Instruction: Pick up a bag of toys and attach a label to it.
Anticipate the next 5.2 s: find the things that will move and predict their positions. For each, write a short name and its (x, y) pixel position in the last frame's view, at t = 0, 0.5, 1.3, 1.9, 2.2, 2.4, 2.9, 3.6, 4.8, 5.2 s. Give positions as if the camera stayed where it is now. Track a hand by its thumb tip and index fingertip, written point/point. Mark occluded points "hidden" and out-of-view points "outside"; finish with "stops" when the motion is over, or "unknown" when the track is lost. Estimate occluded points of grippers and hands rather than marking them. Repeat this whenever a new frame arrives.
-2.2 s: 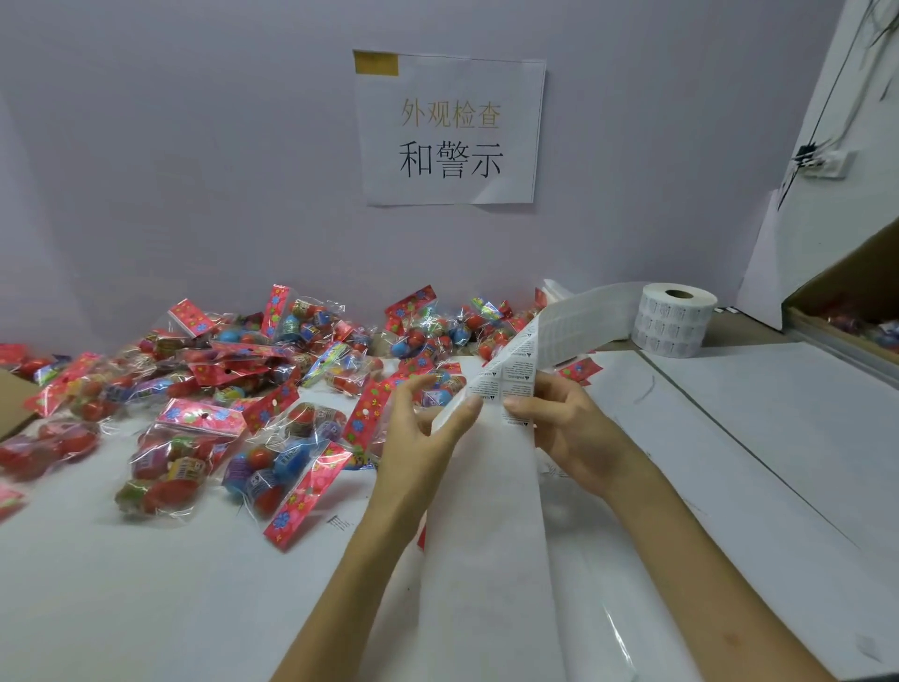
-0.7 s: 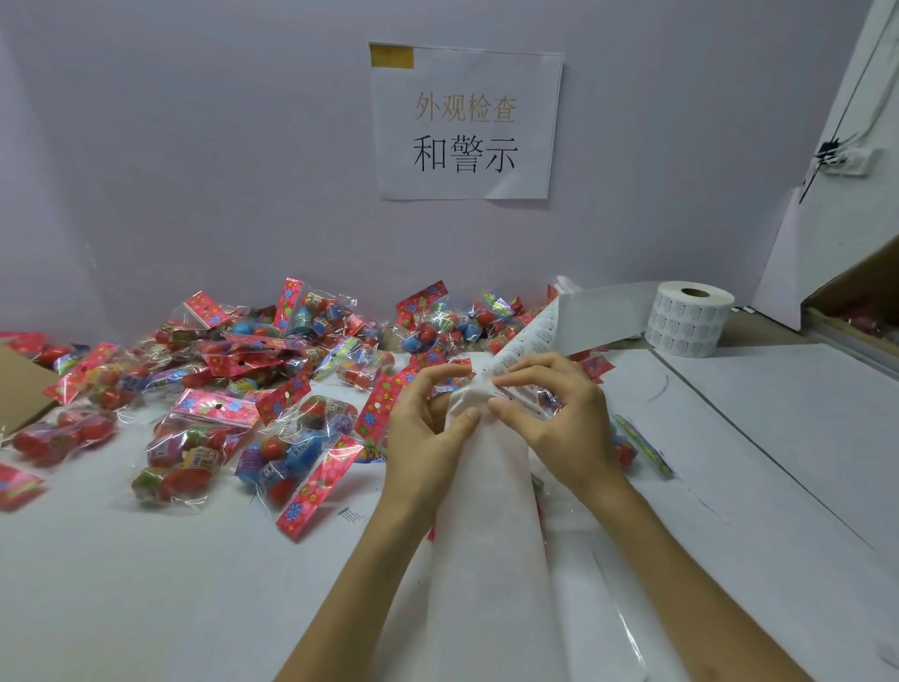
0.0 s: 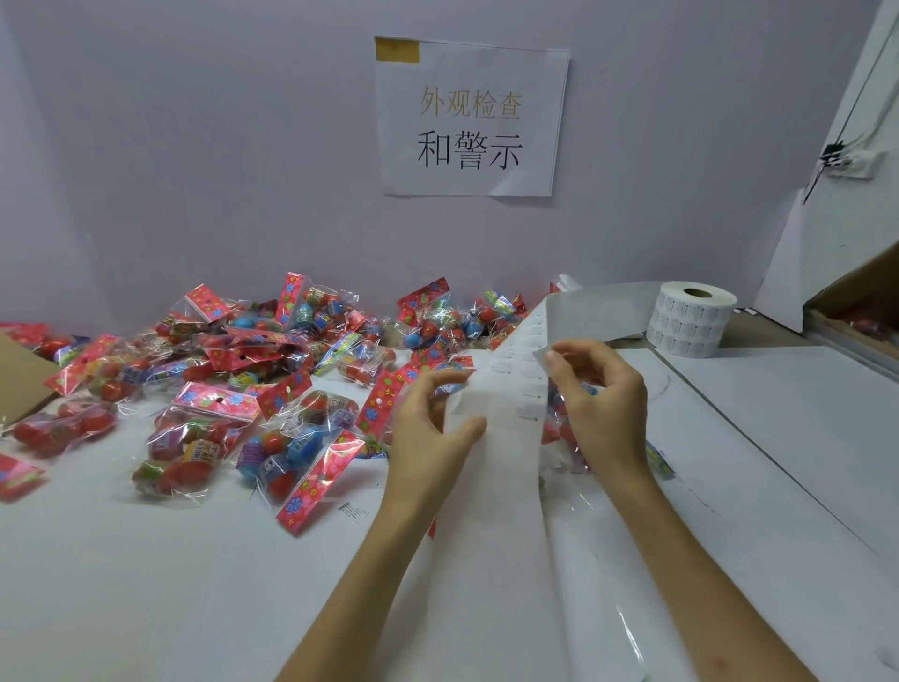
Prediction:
white label backing strip: (499, 450) (539, 478) stops
bag of toy eggs with red header: (392, 422) (392, 422) (392, 422) (392, 422) (426, 439) (427, 425) (448, 341) (407, 357) (400, 390) (396, 390)
small white printed label: (545, 357) (521, 361) (496, 387) (481, 350) (465, 373) (463, 358) (542, 322) (505, 352) (466, 371) (460, 371)
left hand: (484, 414)/(468, 375) (474, 380)/(503, 389) (475, 380)/(493, 381) (375, 384)/(394, 373) (385, 385)/(402, 376) (384, 383)/(403, 371) (434, 375)/(413, 383) (446, 377)/(439, 379) (444, 380)/(436, 370) (440, 381)/(434, 370)
right hand: (550, 351)/(550, 354) (525, 357)/(532, 351) (505, 391)/(508, 377) (453, 440)/(483, 347) (452, 445)/(472, 361) (451, 449)/(469, 359) (492, 394)/(542, 321) (531, 375)/(511, 351) (512, 382)/(469, 370) (496, 391)/(464, 371)

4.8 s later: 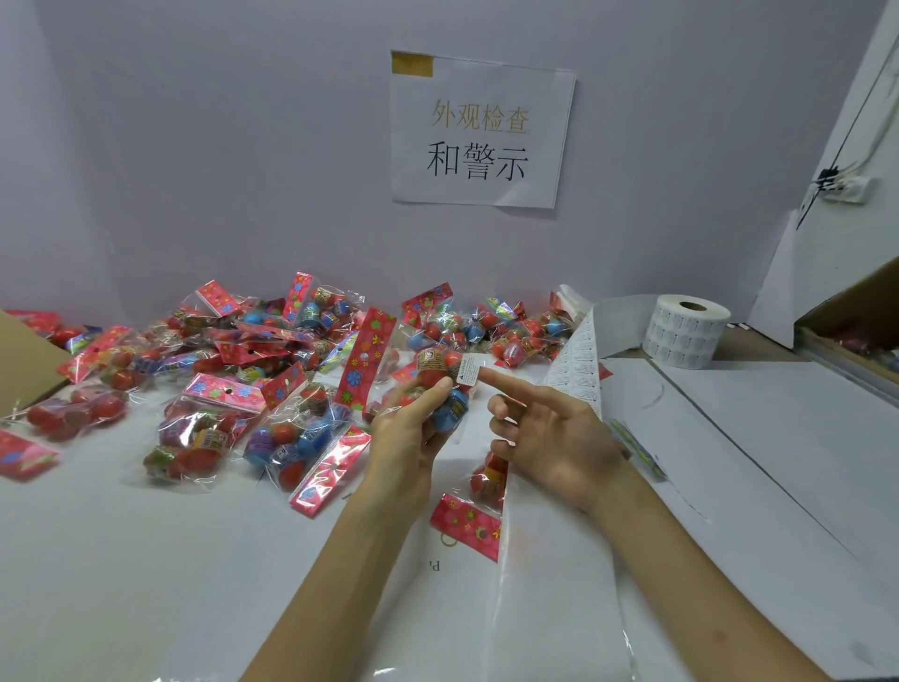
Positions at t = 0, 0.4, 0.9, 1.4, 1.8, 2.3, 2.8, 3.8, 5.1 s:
bag of toy eggs with red header: (410, 382) (405, 382) (396, 384) (433, 369) (450, 360) (452, 365) (452, 370) (470, 369) (454, 373)
small white printed label: (469, 370) (464, 370) (453, 370) (494, 383) (493, 396) (488, 407) (485, 403) (495, 413) (486, 408)
left hand: (448, 378)/(440, 369) (444, 379)/(438, 369) (437, 382)/(433, 375) (467, 381)/(450, 375) (488, 383)/(456, 368) (482, 393)/(456, 374) (474, 385)/(446, 374) (484, 392)/(455, 373) (478, 394)/(456, 381)
right hand: (514, 382)/(472, 369) (498, 389)/(467, 370) (460, 429)/(462, 360) (493, 396)/(485, 363) (490, 394)/(494, 387) (493, 391)/(491, 391) (489, 393)/(478, 390) (494, 404)/(491, 406) (490, 402)/(481, 391)

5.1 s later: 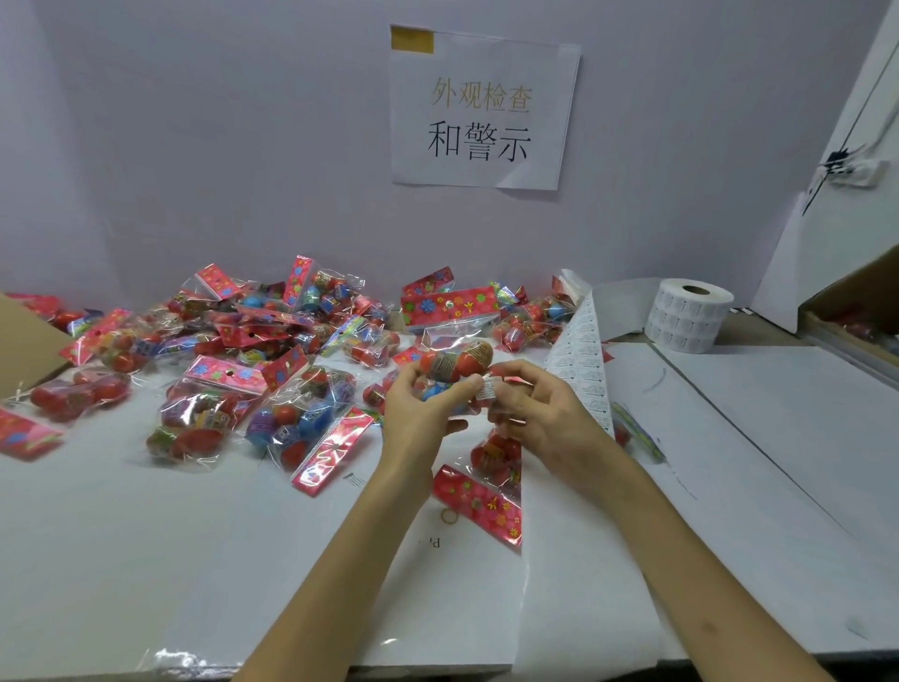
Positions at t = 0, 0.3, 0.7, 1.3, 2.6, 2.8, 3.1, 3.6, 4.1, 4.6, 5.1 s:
bag of toy eggs with red header: (454, 349) (451, 350) (489, 372) (518, 359) (608, 343) outside hidden hidden hidden hidden hidden
bag of toy eggs with red flowered header: hidden hidden (438, 359) (438, 359) (438, 359) (438, 359) (438, 359) (438, 359) (481, 329) (511, 356) (494, 384)
bag of red toy eggs with dotted red header: (489, 482) (489, 482) (489, 482) (489, 482) (489, 482) (489, 482) (489, 482) (506, 481) (490, 438) (474, 446) (474, 446)
small white printed label: (486, 389) (488, 391) (498, 397) (514, 406) hidden hidden hidden hidden hidden hidden hidden
left hand: (479, 375)/(456, 363) (476, 379)/(454, 366) (500, 416)/(480, 372) (514, 379)/(497, 383) (456, 381)/(431, 335) (455, 384)/(433, 342) (462, 390)/(455, 357) (530, 448)/(532, 426) (511, 416)/(511, 403) (480, 359)/(480, 357) (483, 392)/(478, 380)
right hand: (490, 383)/(481, 373) (497, 388)/(480, 375) (496, 380)/(494, 377) (525, 358)/(512, 366) (614, 334)/(608, 328) (831, 262)/(788, 278) (725, 300)/(713, 300) (481, 333)/(484, 330) (474, 343)/(490, 339) (500, 373)/(503, 357) (512, 363)/(499, 367)

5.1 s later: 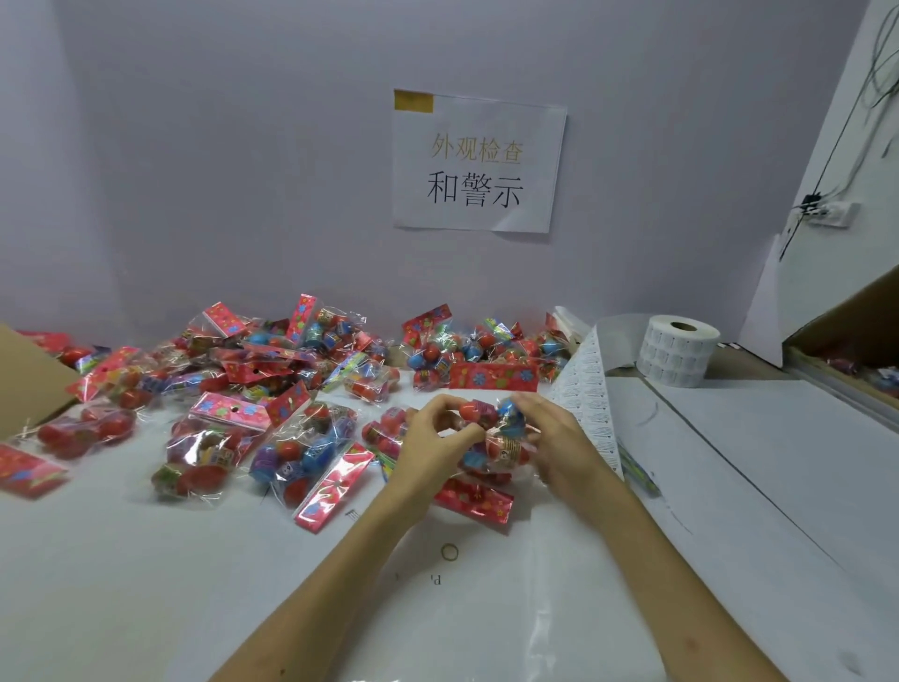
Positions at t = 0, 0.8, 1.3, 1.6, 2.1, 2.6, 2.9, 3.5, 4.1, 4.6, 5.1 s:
white label backing strip: (576, 495) (576, 495) (576, 495) (576, 495) (569, 492) (551, 483) (543, 487) (528, 488) (521, 498) stops
bag of toy eggs with red flowered header: (492, 419) (484, 434) (493, 416) (462, 400) (438, 422) (448, 438) stops
small white printed label: hidden hidden hidden hidden (560, 474) (536, 453) (534, 442) (522, 445) (526, 455) (521, 451) (508, 458)
left hand: (481, 427)/(476, 415) (472, 410)/(478, 415) (499, 419)/(495, 418) (476, 410)/(459, 397) (453, 414)/(404, 363) (531, 462)/(513, 440) (532, 465)/(518, 436) (525, 452)/(530, 416) (525, 447)/(523, 440) (521, 444)/(516, 440) (526, 453)/(522, 451)
right hand: (508, 399)/(496, 402) (498, 414)/(493, 421) (510, 403)/(513, 416) (566, 393)/(572, 382) (572, 409)/(577, 395) (540, 412)/(527, 413) (536, 422)/(525, 416) (531, 477)/(506, 440) (518, 481)/(505, 449) (517, 483)/(501, 451) (516, 481)/(507, 445)

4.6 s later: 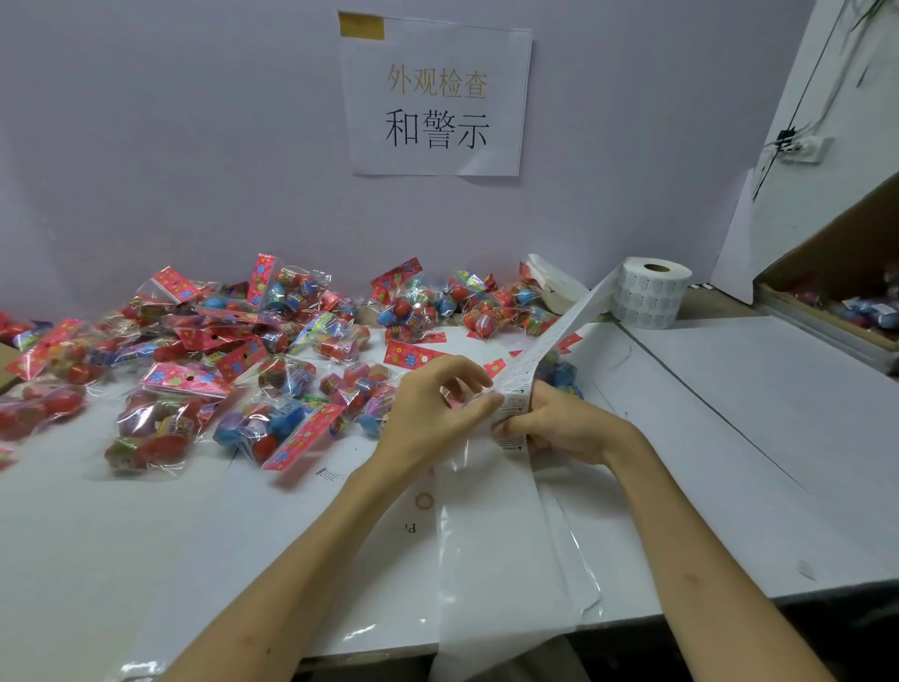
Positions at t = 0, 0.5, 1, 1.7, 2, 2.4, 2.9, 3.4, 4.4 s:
small white printed label: (493, 398) (480, 406) (471, 373) (459, 324) (471, 324) (486, 372) (478, 373) (481, 358) (481, 357)
left hand: (493, 391)/(487, 388) (498, 400)/(494, 398) (474, 371)/(471, 365) (428, 342)/(450, 335) (433, 346)/(464, 336) (443, 343)/(449, 328) (475, 373)/(472, 374) (459, 352)/(468, 350) (462, 370)/(469, 355)
right hand: (491, 431)/(475, 400) (490, 428)/(481, 395) (485, 447)/(473, 404) (593, 312)/(556, 305) (521, 335)/(493, 323) (483, 368)/(487, 375) (471, 379)/(476, 377) (488, 360)/(494, 360) (486, 357)/(488, 357)

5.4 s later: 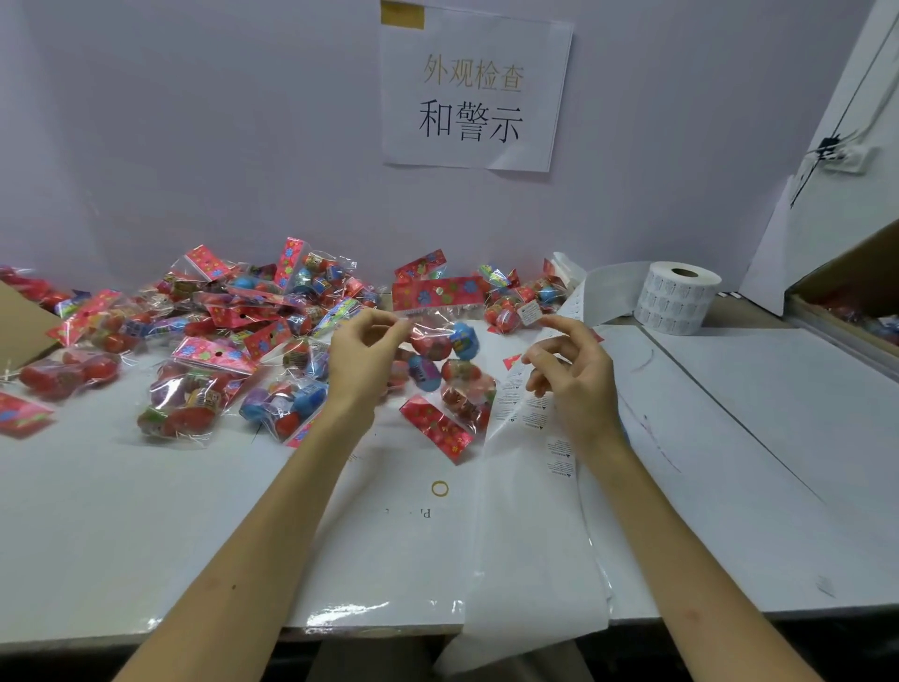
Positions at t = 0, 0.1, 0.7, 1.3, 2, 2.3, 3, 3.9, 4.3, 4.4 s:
bag of toy eggs with red flowered header: (441, 335) (446, 331) (469, 333) (437, 317) (433, 315) (433, 317) (485, 329) (474, 344) stops
small white printed label: (530, 314) (541, 301) (535, 304) (482, 339) (479, 347) (479, 348) (497, 367) (492, 377) (490, 370) (491, 369)
left hand: (404, 322)/(406, 325) (409, 321)/(410, 324) (483, 356)/(479, 348) (457, 346)/(449, 336) (462, 348)/(439, 328) (463, 350)/(440, 328) (502, 369)/(488, 336) (489, 363)/(479, 345) (480, 355)/(475, 339) (483, 354)/(475, 338)
right hand: (531, 347)/(535, 320) (523, 345)/(544, 308) (509, 351)/(537, 309) (516, 366)/(486, 347) (498, 373)/(485, 350) (508, 375)/(488, 352) (497, 362)/(495, 364) (499, 367)/(482, 366) (494, 380)/(479, 362) (498, 383)/(481, 361)

